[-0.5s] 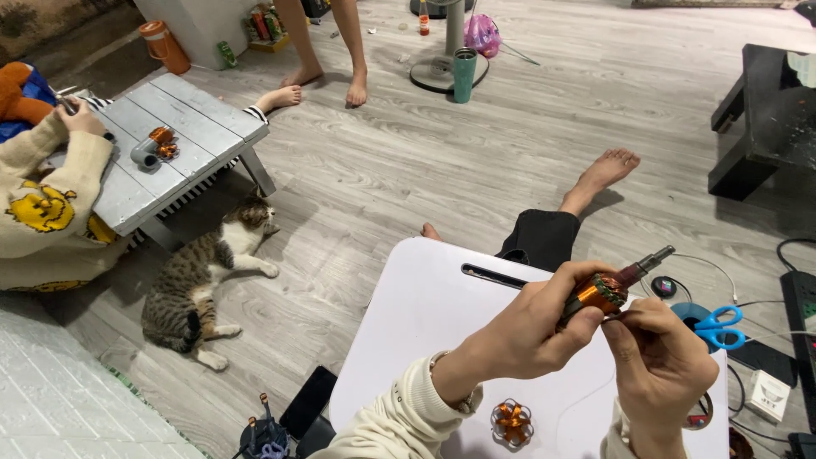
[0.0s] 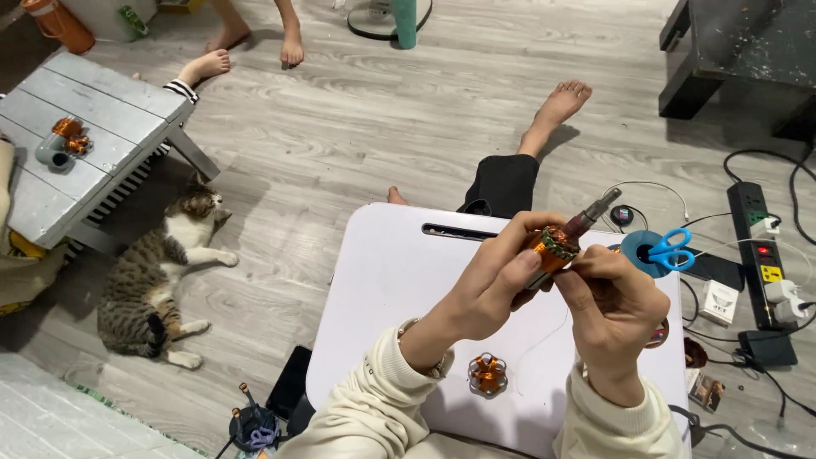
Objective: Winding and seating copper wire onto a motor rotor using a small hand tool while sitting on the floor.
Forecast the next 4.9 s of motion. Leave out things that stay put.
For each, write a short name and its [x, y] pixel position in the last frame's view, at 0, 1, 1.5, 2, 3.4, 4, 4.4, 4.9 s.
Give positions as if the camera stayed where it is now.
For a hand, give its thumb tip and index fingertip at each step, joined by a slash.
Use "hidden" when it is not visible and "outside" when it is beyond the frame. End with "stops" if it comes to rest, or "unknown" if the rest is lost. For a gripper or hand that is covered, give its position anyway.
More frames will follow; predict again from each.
copper-wound motor rotor with metal shaft: [556, 246] [557, 236] [554, 246] [570, 237] [567, 252] [569, 242] [563, 248] [573, 247]
left hand: [533, 251]/[569, 226] [535, 253]/[564, 216] [536, 270]/[565, 228] [540, 256]/[574, 211] [545, 275]/[576, 228] [542, 269]/[577, 219] [544, 278]/[569, 227] [545, 265]/[579, 223]
right hand: [560, 276]/[574, 278] [561, 264]/[573, 262] [558, 271]/[569, 265] [563, 271]/[573, 257] [564, 280]/[575, 274] [566, 275]/[577, 262] [560, 279]/[572, 268] [574, 263]/[581, 252]

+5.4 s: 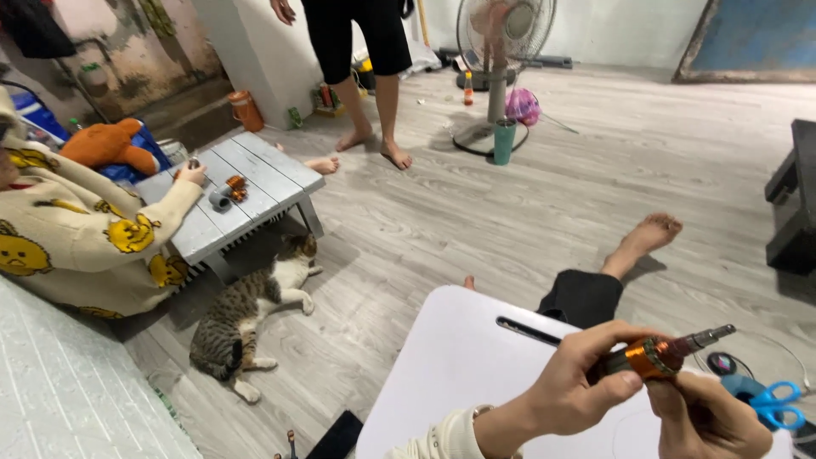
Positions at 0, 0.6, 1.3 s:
left hand: [637, 380]/[665, 343] [639, 353]/[660, 330] [631, 347]/[659, 317]

